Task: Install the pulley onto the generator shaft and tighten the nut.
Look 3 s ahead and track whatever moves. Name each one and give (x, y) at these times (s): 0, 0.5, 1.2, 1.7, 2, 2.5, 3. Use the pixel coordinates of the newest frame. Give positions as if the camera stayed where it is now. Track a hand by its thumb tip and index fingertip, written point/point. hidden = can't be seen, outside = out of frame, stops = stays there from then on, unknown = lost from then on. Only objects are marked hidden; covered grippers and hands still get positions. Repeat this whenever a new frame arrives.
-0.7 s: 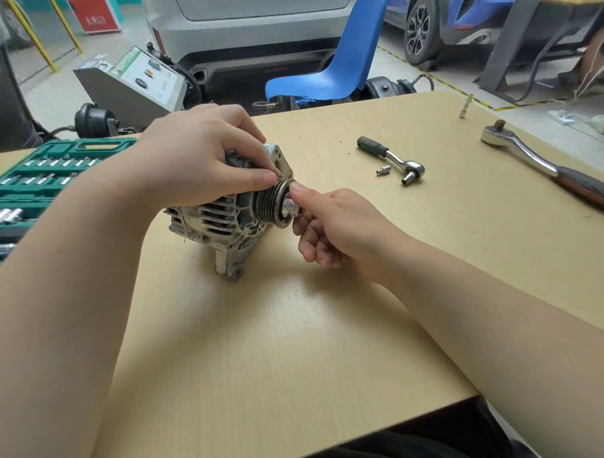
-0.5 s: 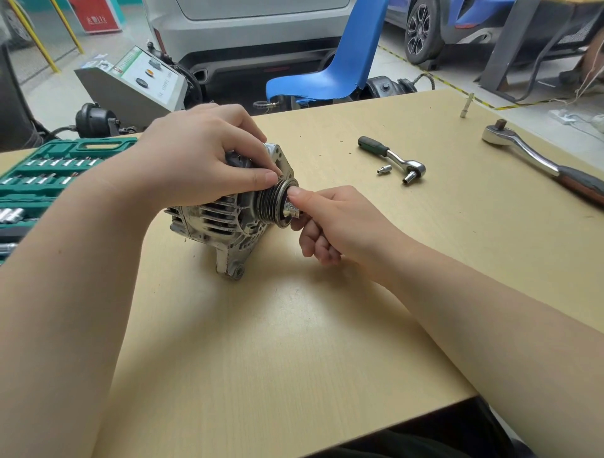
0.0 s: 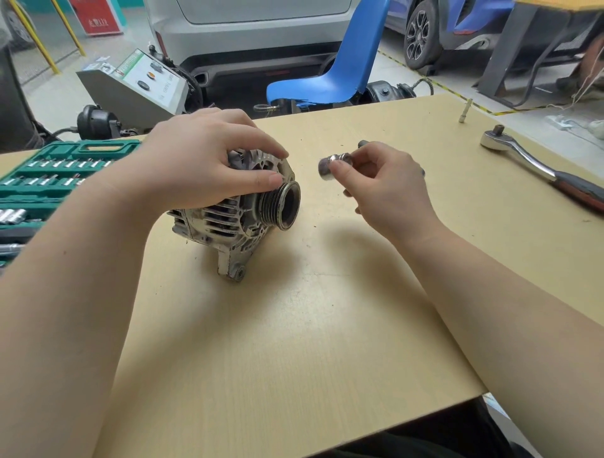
silver alternator with grooved pulley: (234, 204) (234, 202) (235, 196) (229, 196) (242, 186) (249, 182) (248, 180)
large chrome socket: (332, 166) (348, 191) (368, 184) stops
left hand: (287, 169)/(292, 153) (286, 164)/(286, 152) (195, 138)/(212, 139) (168, 159)/(186, 162) (185, 170)/(205, 174) (196, 172)/(204, 168) (190, 160)/(204, 164)
right hand: (335, 160)/(343, 170) (348, 184)/(345, 177) (282, 200)/(289, 179) (275, 207)/(284, 177) (301, 175)/(300, 160) (307, 156)/(299, 168) (304, 155)/(296, 167)

